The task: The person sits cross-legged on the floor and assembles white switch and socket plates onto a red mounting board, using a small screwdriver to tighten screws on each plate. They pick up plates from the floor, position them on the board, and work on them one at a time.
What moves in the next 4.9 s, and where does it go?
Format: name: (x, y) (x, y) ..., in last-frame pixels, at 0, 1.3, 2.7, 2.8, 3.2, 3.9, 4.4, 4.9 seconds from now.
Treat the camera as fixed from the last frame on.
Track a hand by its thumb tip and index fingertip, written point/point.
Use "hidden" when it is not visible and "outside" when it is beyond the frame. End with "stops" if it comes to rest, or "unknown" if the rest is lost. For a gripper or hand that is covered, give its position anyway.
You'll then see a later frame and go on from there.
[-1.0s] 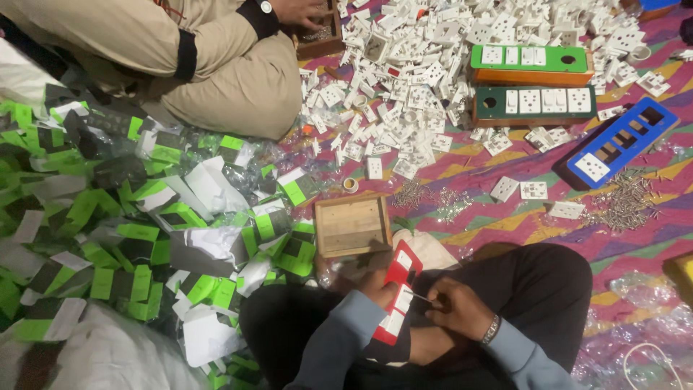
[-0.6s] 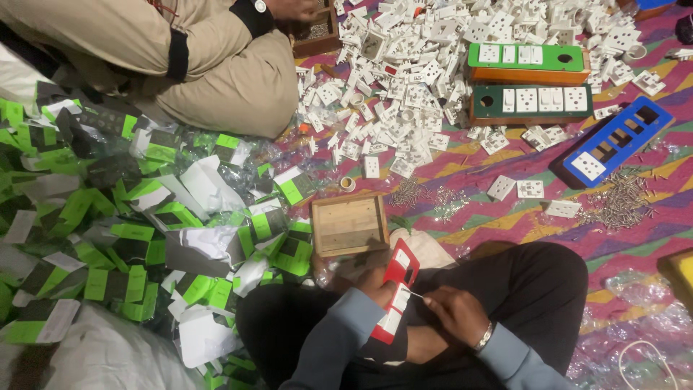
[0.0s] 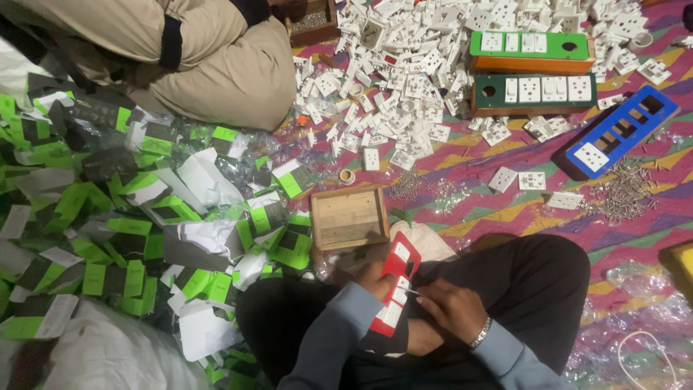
small screwdriver: (422, 296) (433, 291) (433, 301) (436, 300) (427, 296) (423, 291) stops
left hand: (392, 277)/(397, 271) (396, 277)/(400, 275) (403, 278)/(398, 285) (400, 280)/(398, 287) (401, 275)/(398, 273) (398, 269)/(398, 269) (396, 271)/(397, 270) (398, 273)/(400, 277)
right hand: (420, 300)/(421, 291) (441, 299)/(436, 287) (443, 310)/(440, 299) (445, 304)/(438, 301) (433, 303)/(432, 293) (430, 301)/(427, 290) (425, 294)/(421, 296) (433, 299)/(431, 292)

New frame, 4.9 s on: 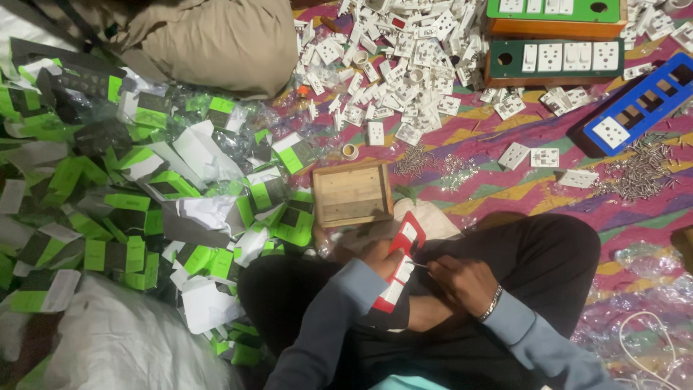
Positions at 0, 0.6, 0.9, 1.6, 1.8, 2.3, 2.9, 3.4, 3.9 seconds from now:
red mounting board with white switches: (400, 261) (398, 261) (399, 261) (393, 256) (403, 255) (427, 268) (431, 263) (434, 263) (393, 264)
left hand: (401, 251)/(402, 254) (400, 250)/(400, 242) (401, 256)/(400, 254) (384, 258)/(389, 250) (385, 257)/(389, 250) (407, 271)/(411, 262) (413, 270)/(417, 262) (416, 270)/(419, 261) (381, 272)/(372, 249)
right hand: (435, 276)/(434, 270) (428, 276)/(427, 267) (424, 276)/(424, 268) (536, 233)/(541, 233) (598, 233)/(601, 227) (633, 250)/(620, 239) (435, 269)/(452, 236) (439, 270)/(454, 240) (459, 291)/(483, 251)

